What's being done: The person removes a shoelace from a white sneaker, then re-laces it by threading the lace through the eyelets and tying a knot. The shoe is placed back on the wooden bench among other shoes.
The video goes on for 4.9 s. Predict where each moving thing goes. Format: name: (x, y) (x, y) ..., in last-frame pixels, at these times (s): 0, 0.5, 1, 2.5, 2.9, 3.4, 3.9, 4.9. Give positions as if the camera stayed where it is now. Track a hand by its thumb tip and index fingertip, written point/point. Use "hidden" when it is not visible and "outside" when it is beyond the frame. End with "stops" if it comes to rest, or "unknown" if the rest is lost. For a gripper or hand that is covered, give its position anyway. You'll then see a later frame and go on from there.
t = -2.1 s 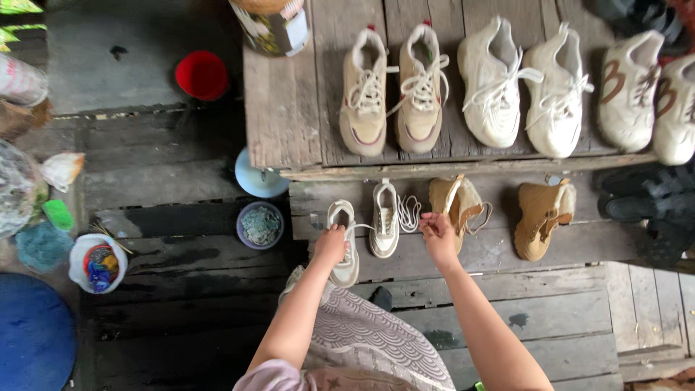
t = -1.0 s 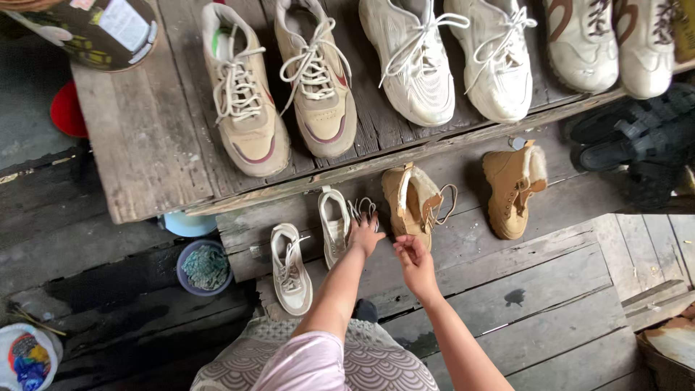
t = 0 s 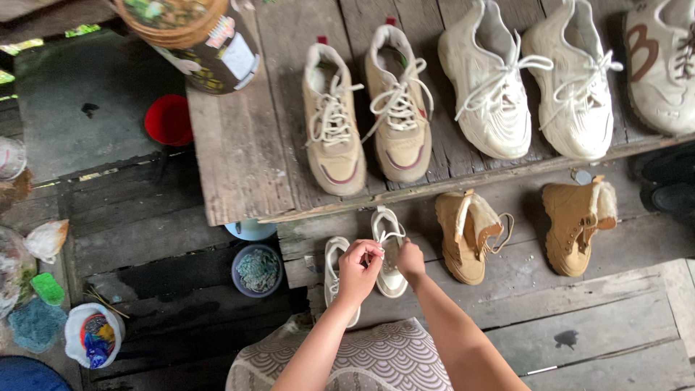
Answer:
white and grey sneaker: (390, 253) (370, 264) (265, 224) (226, 186) stops
white shoelace: (382, 245) (329, 252) (99, 246) (174, 390) (270, 314) outside outside (168, 383)
left hand: (380, 254)/(379, 254) (342, 245)/(342, 244) (200, 233)/(201, 224) (280, 310)/(279, 263) (240, 336)/(272, 324) (129, 258)/(175, 254) (231, 272)/(243, 245) (170, 279)/(176, 270)
right hand: (399, 249)/(403, 243) (397, 250)/(403, 250) (294, 198)/(302, 198) (290, 238)/(279, 233) (401, 186)/(398, 174) (310, 293)/(310, 252) (294, 289)/(279, 315) (319, 265)/(349, 271)

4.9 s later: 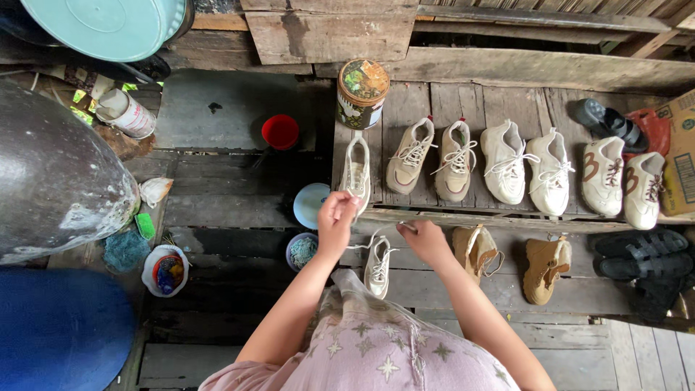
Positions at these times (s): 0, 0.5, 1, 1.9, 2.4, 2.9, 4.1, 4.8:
white and grey sneaker: (356, 176) (356, 176) (356, 176) (359, 170) (359, 170) (362, 162) (364, 173) (364, 171)
white shoelace: (369, 236) (356, 213) (365, 201) (364, 196) (366, 197) (365, 179) (356, 195) (355, 194)
left hand: (355, 201)/(355, 200) (334, 195)/(338, 198) (357, 194)/(359, 193) (362, 201)/(361, 199) (360, 198)/(358, 197) (363, 177)/(362, 177) (348, 192)/(350, 191) (350, 189)/(345, 179)
right hand: (401, 227)/(414, 238) (396, 207)/(395, 198) (375, 202)/(378, 201) (374, 201)/(367, 179) (376, 199)/(370, 185) (366, 188)/(369, 177) (362, 201)/(356, 198) (359, 200)/(356, 195)

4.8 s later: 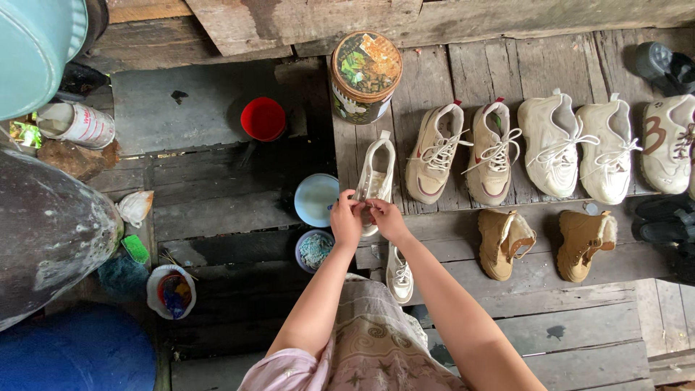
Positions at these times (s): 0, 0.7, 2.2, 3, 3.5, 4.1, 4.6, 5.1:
white and grey sneaker: (377, 185) (376, 185) (372, 203) (372, 203) (372, 203) (373, 193) stops
white shoelace: (366, 204) (368, 203) (361, 207) (380, 201) (380, 202) (379, 198) stops
left hand: (361, 203)/(354, 192) (366, 210)/(361, 198) (340, 194)/(345, 190) (382, 184)/(383, 180) (382, 176)/(380, 172) (380, 173)/(380, 173) (375, 167)/(374, 167) (385, 146)/(388, 148)
right hand: (372, 208)/(367, 200) (375, 202)/(374, 203) (396, 175)/(396, 174) (397, 177)/(393, 171) (391, 183)/(386, 177) (374, 220)/(383, 219) (366, 215)/(362, 206) (365, 220)/(377, 202)

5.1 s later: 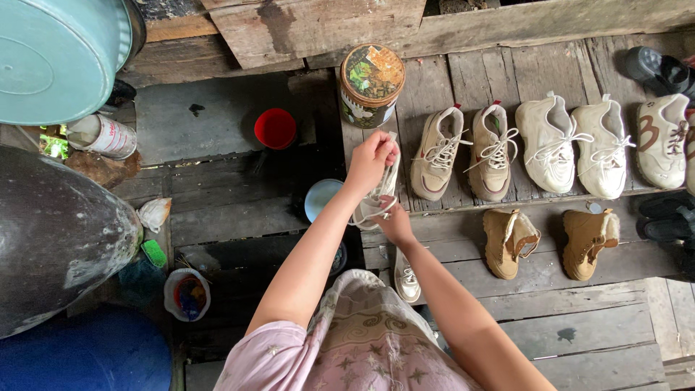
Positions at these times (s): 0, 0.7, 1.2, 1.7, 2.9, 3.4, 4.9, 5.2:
white and grey sneaker: (379, 189) (383, 192) (386, 196) (385, 196) (385, 192) (381, 192) (379, 186) (400, 191)
white shoelace: (381, 191) (382, 176) (386, 167) (378, 172) (377, 159) (396, 160) (410, 217) (409, 214)
left hand: (391, 143)/(393, 145) (390, 108)/(393, 111) (392, 97)/(397, 101) (386, 182)/(361, 143) (387, 200)/(379, 176) (395, 187)/(398, 179) (374, 184)/(368, 188) (387, 192)/(380, 198)
right hand: (372, 216)/(383, 200) (377, 225)/(399, 220) (387, 206)/(397, 194) (388, 194)/(394, 196) (398, 157)/(396, 160) (410, 120)/(403, 115) (437, 201)/(433, 201) (425, 211)/(424, 205)

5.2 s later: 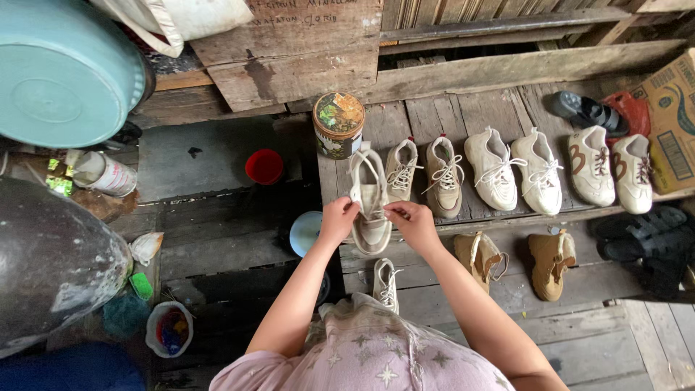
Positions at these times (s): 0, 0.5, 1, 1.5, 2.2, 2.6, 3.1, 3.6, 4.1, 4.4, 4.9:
white and grey sneaker: (369, 204) (399, 203) (406, 201) (405, 191) (379, 180) (375, 185) (386, 200) (392, 207) (384, 213) (382, 216) (390, 209)
white shoelace: (375, 217) (397, 221) (407, 216) (427, 211) (461, 267) (504, 272) (393, 219) (388, 205) (421, 186) (455, 185) (400, 226)
left hand: (358, 204)/(353, 210) (388, 210)/(391, 212) (398, 203)/(400, 209) (406, 203)/(409, 210) (372, 189)/(373, 188) (364, 192)/(367, 189) (373, 207)/(372, 203) (382, 213)/(378, 213) (374, 220)/(372, 218) (370, 221)/(370, 219) (379, 218)/(382, 213)
right hand: (387, 213)/(386, 209) (412, 224)/(409, 218) (418, 237)/(418, 223) (419, 235)/(419, 224) (558, 258)/(556, 261) outside (406, 208)/(407, 196) (369, 177)/(371, 156) (445, 116)/(438, 106) (496, 88)/(501, 83) (396, 212)/(410, 193)

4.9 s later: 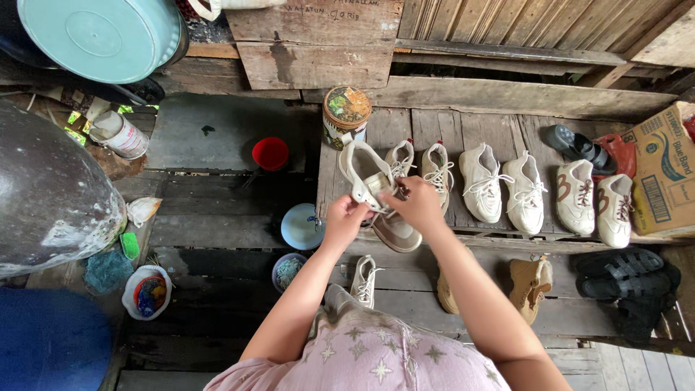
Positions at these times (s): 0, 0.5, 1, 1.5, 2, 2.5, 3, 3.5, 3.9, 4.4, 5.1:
white and grey sneaker: (379, 198) (381, 216) (379, 208) (351, 205) (371, 216) (374, 217) (375, 217) (375, 219) (376, 224) (377, 229) (356, 238)
white shoelace: (384, 211) (388, 237) (407, 194) (409, 227) (380, 200) (379, 200) (377, 198) (392, 203) (396, 225) (390, 226) (431, 184)
left hand: (367, 202)/(370, 199) (381, 200)/(385, 187) (364, 192)/(363, 189) (333, 194)/(338, 188) (364, 193)/(360, 197) (368, 194)/(364, 201) (369, 194)/(366, 199) (374, 199)/(372, 198) (376, 203)/(377, 204) (374, 209)/(377, 208) (357, 219)/(359, 220)
right hand: (383, 196)/(399, 182) (395, 206)/(391, 198) (446, 201)/(437, 186) (456, 195)/(451, 186) (385, 205)/(389, 201) (383, 208)/(388, 203) (384, 204)/(389, 201) (387, 211)/(394, 193) (388, 200)/(391, 199) (404, 188)/(402, 191) (556, 116)/(551, 124)

